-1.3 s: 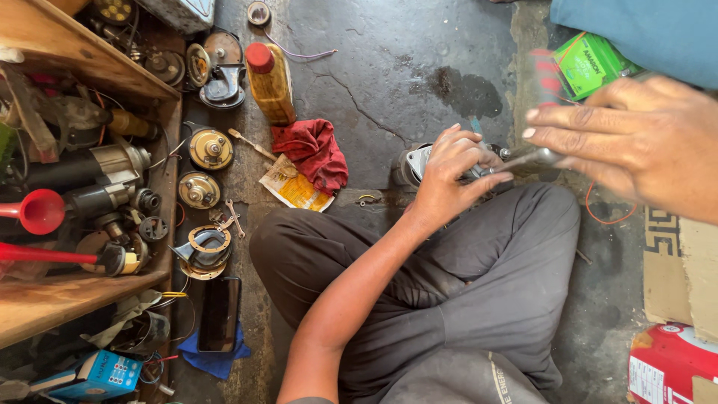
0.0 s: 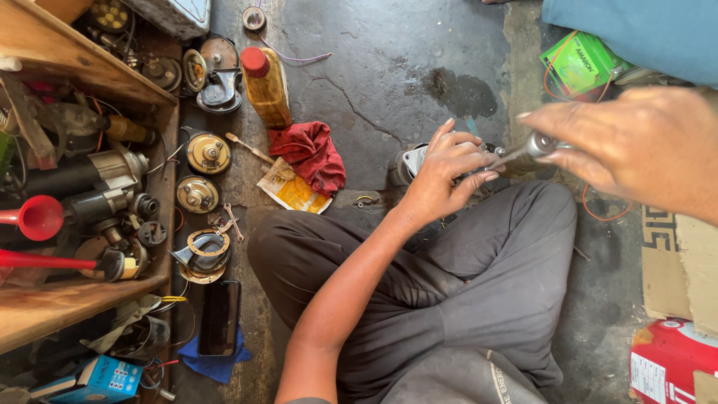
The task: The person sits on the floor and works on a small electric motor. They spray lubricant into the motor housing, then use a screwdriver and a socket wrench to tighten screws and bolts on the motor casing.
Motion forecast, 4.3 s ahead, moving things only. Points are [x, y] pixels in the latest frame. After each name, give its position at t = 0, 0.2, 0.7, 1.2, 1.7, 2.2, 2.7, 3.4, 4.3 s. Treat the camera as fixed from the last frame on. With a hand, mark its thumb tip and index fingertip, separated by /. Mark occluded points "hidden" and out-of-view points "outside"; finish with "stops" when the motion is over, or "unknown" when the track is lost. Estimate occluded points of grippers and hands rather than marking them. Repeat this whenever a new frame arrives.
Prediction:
ratchet socket wrench with red and grey handle: [540, 145] [540, 150] [535, 151] [541, 150] [543, 154] [522, 141] [541, 159] [533, 154] [539, 155]
right hand: [556, 163]/[531, 123] [559, 170]/[538, 132] [561, 167]/[531, 137] [553, 172]/[538, 134] [539, 180]/[546, 138] [553, 166]/[511, 129] [544, 181]/[543, 136] [531, 182]/[524, 125] [555, 169]/[536, 130]

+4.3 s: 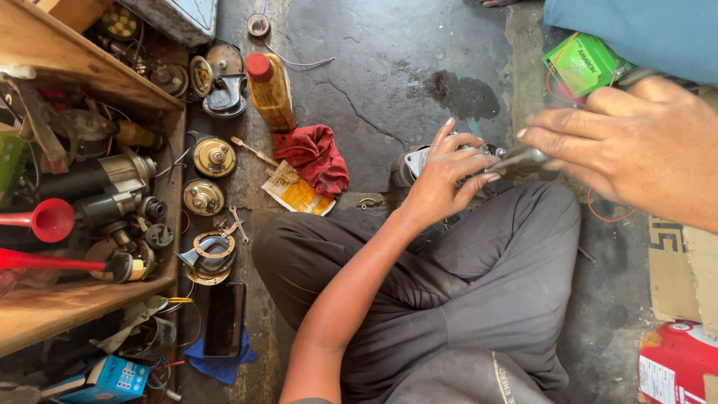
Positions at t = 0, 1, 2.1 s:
right hand: [554, 169]/[536, 130] [560, 177]/[519, 139] [557, 180]/[533, 138]

